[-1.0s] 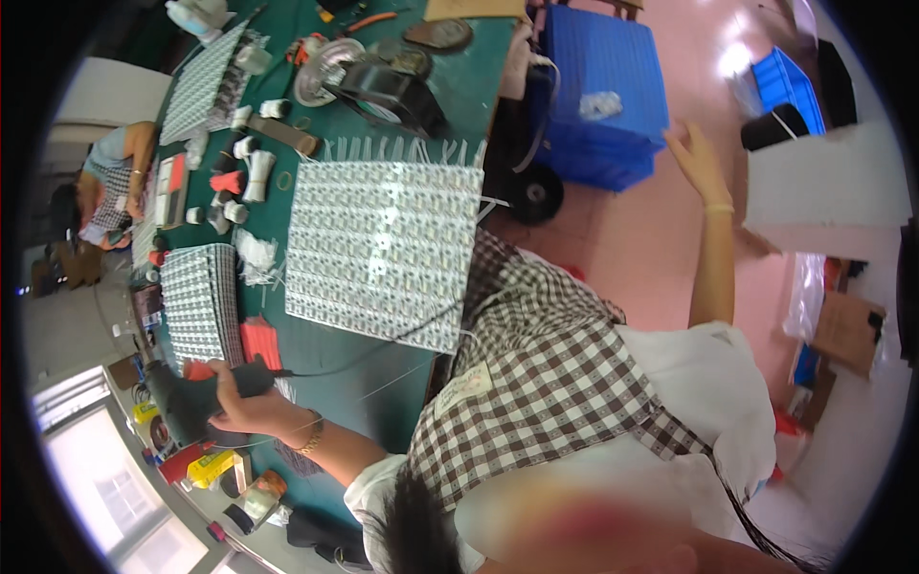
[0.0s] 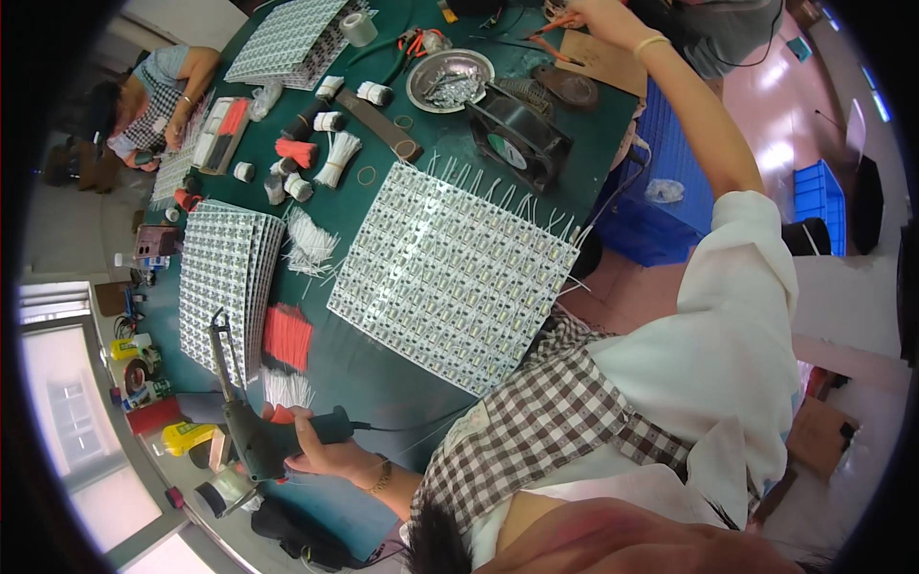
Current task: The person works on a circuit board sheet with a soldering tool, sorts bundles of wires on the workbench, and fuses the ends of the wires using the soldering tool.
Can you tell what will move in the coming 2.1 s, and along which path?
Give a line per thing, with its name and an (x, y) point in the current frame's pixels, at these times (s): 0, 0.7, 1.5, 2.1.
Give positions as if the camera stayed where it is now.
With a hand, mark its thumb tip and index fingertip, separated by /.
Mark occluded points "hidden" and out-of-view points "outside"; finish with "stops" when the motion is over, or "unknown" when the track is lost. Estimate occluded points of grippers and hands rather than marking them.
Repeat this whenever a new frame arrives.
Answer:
dark green soldering gun with orange trigger: (256, 435) (293, 407) (366, 356) (399, 339)
orange-handled cutting pliers: (549, 32) (599, 99) (384, 225) (398, 221)
left hand: (297, 417)/(283, 408) (339, 398)/(310, 376) (362, 377)/(375, 350) (390, 358)/(415, 332)
right hand: (573, 26)/(576, 23) (598, 112)/(608, 85) (403, 237)/(369, 215) (419, 235)/(387, 218)

